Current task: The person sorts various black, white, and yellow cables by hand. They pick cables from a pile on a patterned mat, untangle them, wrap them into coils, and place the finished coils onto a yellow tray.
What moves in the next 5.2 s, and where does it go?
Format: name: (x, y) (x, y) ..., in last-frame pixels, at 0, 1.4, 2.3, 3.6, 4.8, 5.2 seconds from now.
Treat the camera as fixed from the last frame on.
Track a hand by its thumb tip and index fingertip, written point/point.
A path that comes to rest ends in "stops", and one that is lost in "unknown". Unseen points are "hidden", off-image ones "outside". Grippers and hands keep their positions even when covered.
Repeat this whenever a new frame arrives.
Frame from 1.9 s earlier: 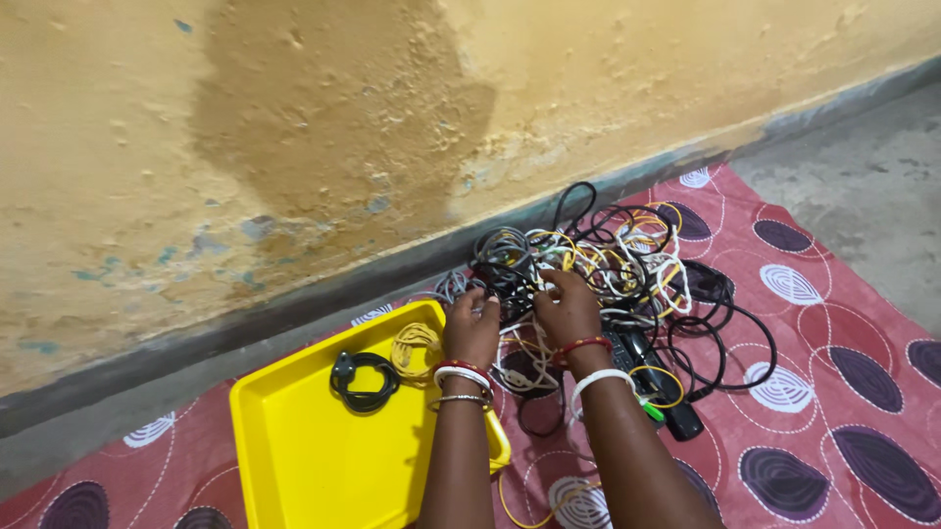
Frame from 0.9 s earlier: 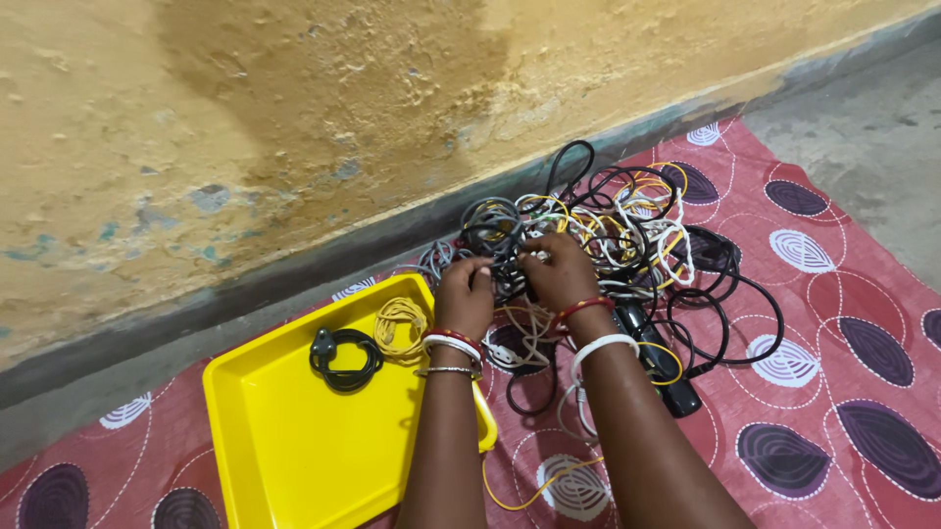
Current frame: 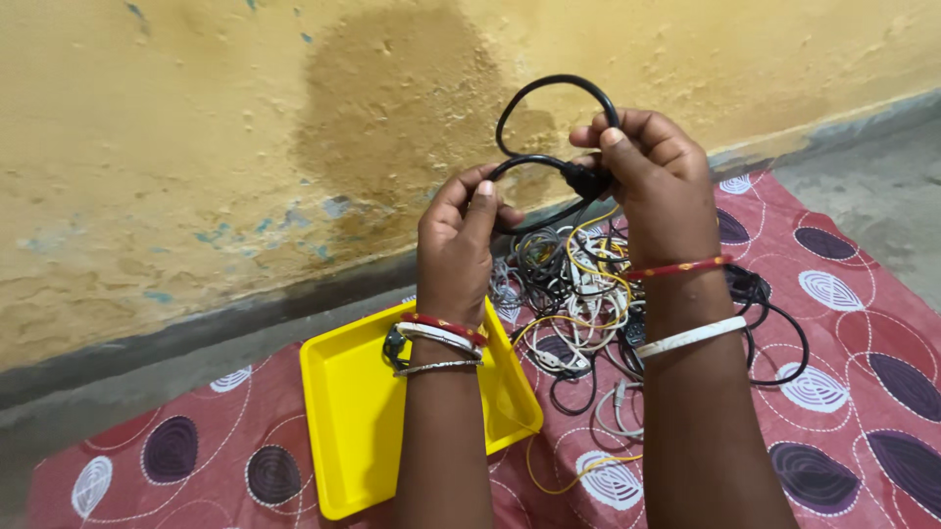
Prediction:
thick black HDMI cable: (551, 154) (277, 246) (268, 264) (362, 287) (318, 224) (400, 201)
left hand: (489, 186)/(499, 171) (252, 167)/(275, 176) (344, 200)/(344, 241) (467, 235)/(488, 235) (180, 207)/(237, 194) (446, 234)/(455, 214)
right hand: (613, 132)/(600, 123) (460, 249)/(456, 191) (476, 193)/(484, 194) (452, 195)/(425, 182) (463, 253)/(469, 257) (458, 229)/(463, 244)

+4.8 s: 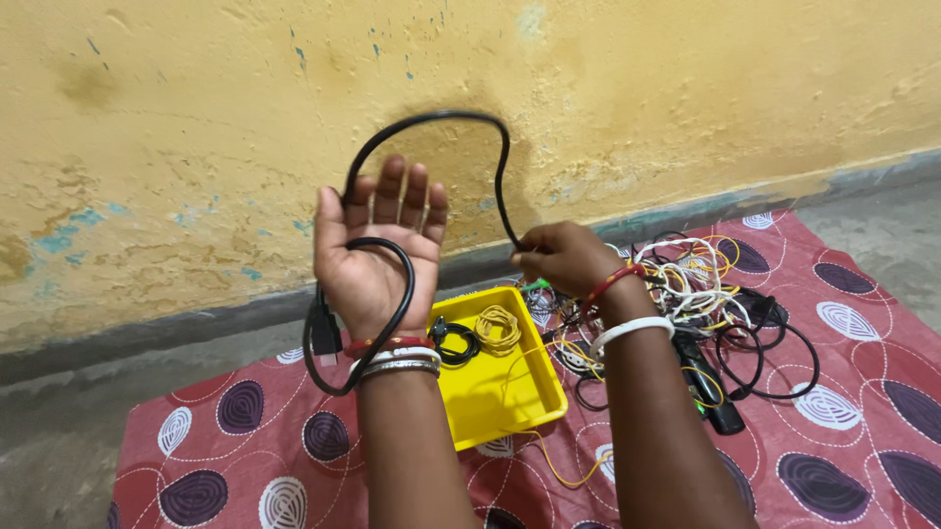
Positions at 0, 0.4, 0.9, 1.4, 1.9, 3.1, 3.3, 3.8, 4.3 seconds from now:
thick black HDMI cable: (404, 220) (468, 208) (478, 223) (464, 238) (441, 224) (434, 204) (470, 228) (514, 247) (477, 253)
tangle of white, yellow and black cables: (669, 301) (669, 301) (669, 301) (669, 301) (669, 301) (669, 301) (669, 301) (669, 301) (646, 318)
left hand: (317, 194)/(361, 185) (505, 239)/(512, 224) (538, 268)/(548, 261) (505, 240)/(520, 248) (474, 214)/(498, 224) (417, 199)/(447, 180) (495, 212)/(512, 192) (501, 217)/(583, 223) (466, 218)/(555, 207)
right hand: (516, 259)/(520, 265) (516, 233)/(519, 248) (513, 236)/(508, 235) (538, 244)/(538, 239) (544, 220)/(541, 224) (592, 219)/(601, 225) (600, 210)/(613, 214) (593, 224)/(595, 219) (583, 292)/(573, 284)

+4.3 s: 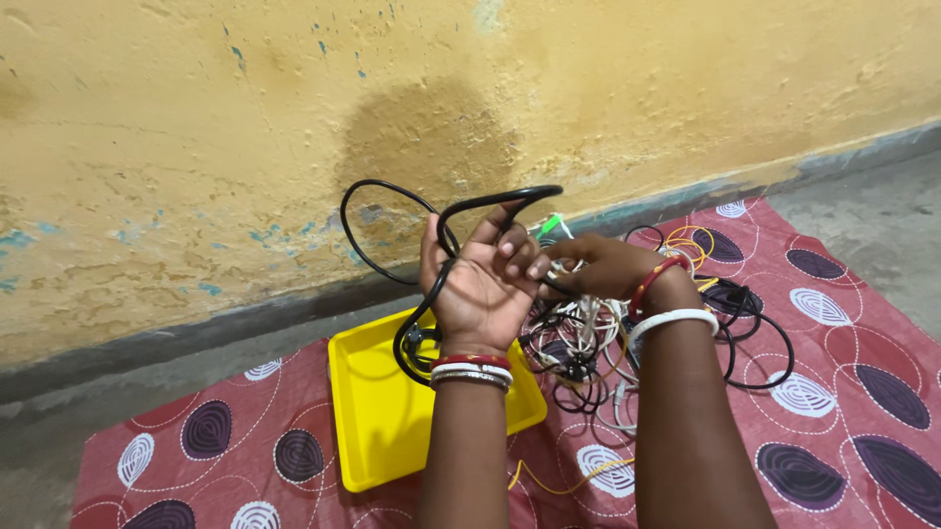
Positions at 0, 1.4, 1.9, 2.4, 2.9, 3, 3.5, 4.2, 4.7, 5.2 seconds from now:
thick black HDMI cable: (441, 250) (407, 250) (395, 257) (411, 250) (391, 312) (403, 324) (418, 352) (386, 325) (400, 327) (397, 322)
tangle of white, yellow and black cables: (610, 309) (607, 304) (601, 315) (596, 310) (619, 306) (618, 309) (618, 309) (606, 306) (606, 311) (604, 336)
thin black cable: (570, 392) (533, 381) (530, 381) (526, 381) (521, 379) (521, 383) (527, 408) (474, 340) (485, 347) (474, 359)
left hand: (426, 215)/(516, 201) (393, 213)/(474, 217) (378, 218)/(452, 209) (394, 207)/(469, 215) (427, 281)/(462, 300) (441, 302)/(465, 321) (451, 341)/(472, 340) (399, 287)/(440, 278) (430, 281)/(474, 278) (431, 290)/(458, 294)
right hand: (551, 283)/(541, 275) (568, 255)/(567, 246) (542, 298)/(515, 278) (574, 236)/(567, 234) (522, 334)/(510, 298) (512, 354)/(497, 311) (512, 404)/(506, 347) (574, 272)/(576, 276) (602, 267)/(621, 223) (561, 293)/(576, 236)

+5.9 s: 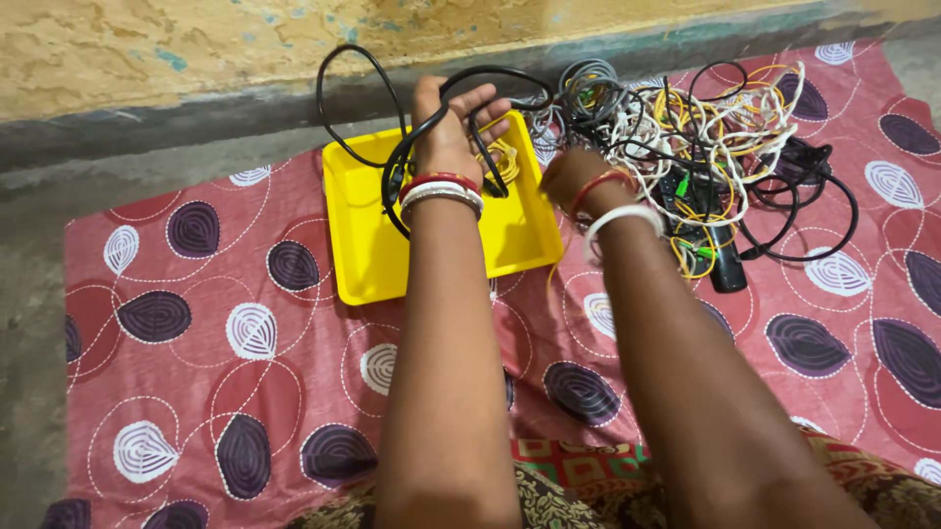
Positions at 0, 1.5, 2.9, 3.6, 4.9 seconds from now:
thick black HDMI cable: (409, 135) (433, 78) (453, 60) (457, 64) (484, 48)
thin black cable: (496, 169) (500, 210) (512, 180) stops
left hand: (441, 75)/(493, 87) (430, 83)/(423, 116) (453, 50)/(443, 62) outside (450, 42)/(503, 25)
right hand: (545, 188)/(549, 183) (552, 16)/outside outside/(496, 13) (517, 41)/outside outside/(500, 5)

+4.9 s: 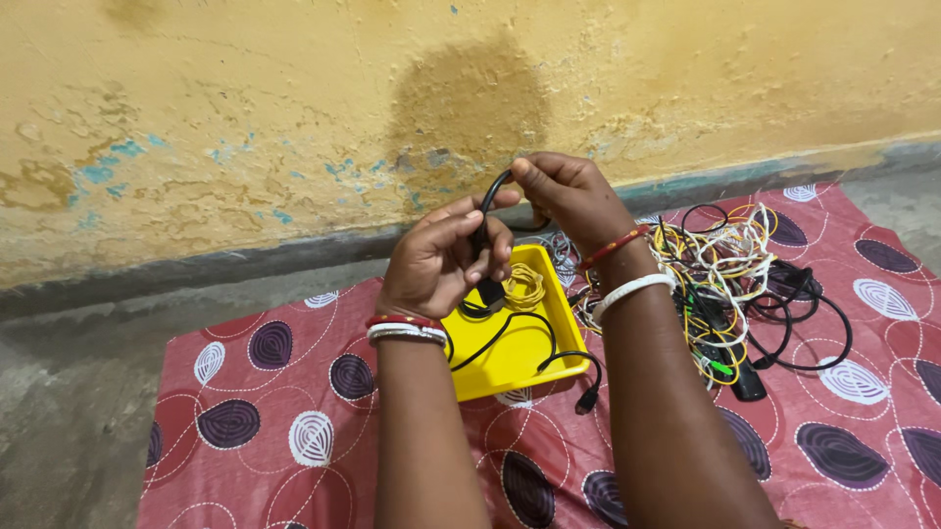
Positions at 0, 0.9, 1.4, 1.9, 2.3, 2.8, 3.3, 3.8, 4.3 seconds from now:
thick black HDMI cable: (497, 213) (491, 219) (478, 193) (488, 238) (463, 202) (488, 188) (475, 205) (465, 206) (432, 214)
left hand: (472, 214)/(510, 200) (466, 212)/(502, 203) (436, 188)/(472, 163) (451, 233)/(471, 219) (448, 175)/(468, 164) (449, 165)/(471, 156) (409, 178)/(430, 175) (371, 173)/(396, 174) (349, 153)/(369, 154)
right hand: (519, 168)/(508, 182) (506, 183)/(497, 199) (530, 173)/(518, 168) (515, 189)/(514, 202) (499, 189)/(482, 198) (530, 176)/(537, 171) (519, 184)/(516, 182) (494, 203)/(483, 218) (445, 235)/(445, 238)

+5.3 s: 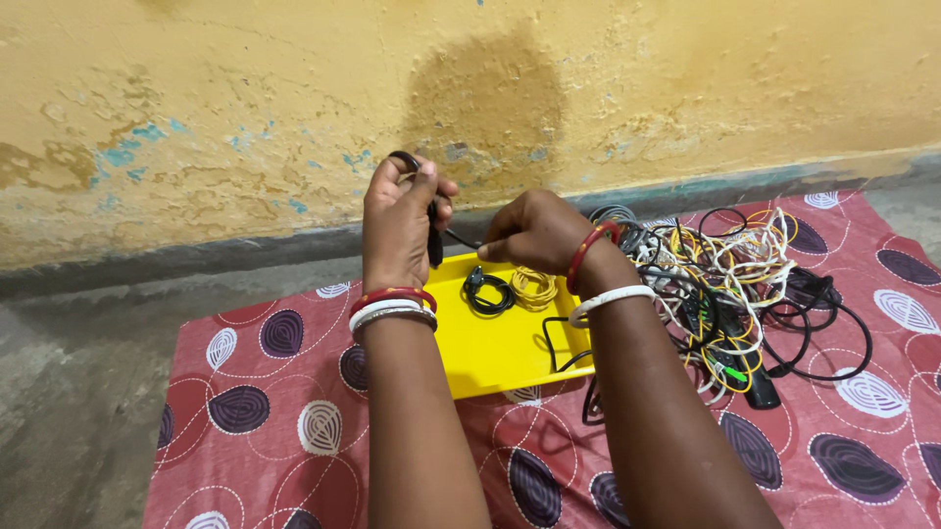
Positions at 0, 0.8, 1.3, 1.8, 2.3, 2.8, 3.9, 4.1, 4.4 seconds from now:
thick black HDMI cable: (438, 220) (482, 233) (487, 239) (487, 205) (489, 215) (479, 231) (503, 279) (497, 271) (518, 269)
left hand: (428, 160)/(425, 166) (471, 184)/(485, 220) (481, 194)/(497, 231) (444, 165)/(484, 173) (487, 168)/(499, 176) (497, 177)/(496, 186) (508, 245)/(509, 272) (506, 220)/(508, 262) (547, 291)/(535, 292)
right hand: (486, 254)/(492, 246) (488, 215)/(502, 195) (521, 194)/(530, 201) (556, 187)/(562, 196) (519, 240)/(528, 242) (505, 292)/(492, 283) (523, 274)/(520, 269) (517, 267)/(514, 256) (526, 261)/(523, 249)

